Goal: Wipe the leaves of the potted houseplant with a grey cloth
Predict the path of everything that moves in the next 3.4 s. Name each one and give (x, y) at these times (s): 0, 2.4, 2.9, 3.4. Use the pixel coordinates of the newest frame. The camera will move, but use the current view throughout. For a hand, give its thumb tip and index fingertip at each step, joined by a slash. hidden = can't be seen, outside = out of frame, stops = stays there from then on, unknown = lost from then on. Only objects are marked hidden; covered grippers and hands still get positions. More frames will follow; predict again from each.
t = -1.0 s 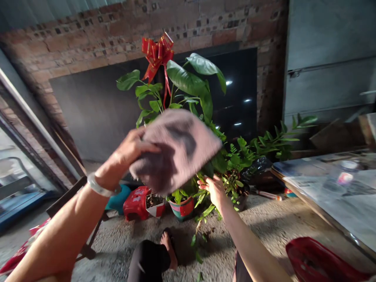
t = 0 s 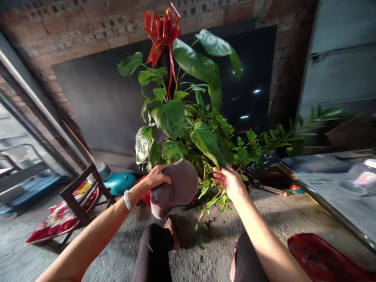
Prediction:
grey cloth: (175, 186) (207, 246) (209, 189) (205, 173)
left hand: (168, 176)/(171, 167) (194, 213)/(201, 222) (189, 179)/(186, 180) (182, 179)/(182, 186)
right hand: (218, 167)/(222, 167) (201, 249)/(202, 249) (200, 184)/(213, 167) (201, 178)/(203, 161)

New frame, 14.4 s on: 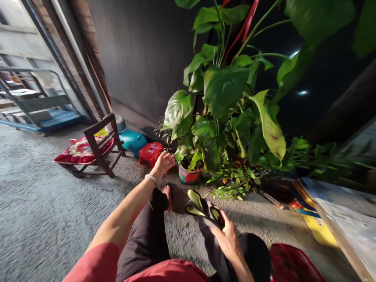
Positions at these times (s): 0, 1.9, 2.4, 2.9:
grey cloth: (207, 218) (207, 186) (204, 177) (204, 171)
right hand: (212, 222)/(211, 206) (209, 182)/(214, 171) (205, 174)/(212, 165) (205, 168)/(212, 160)

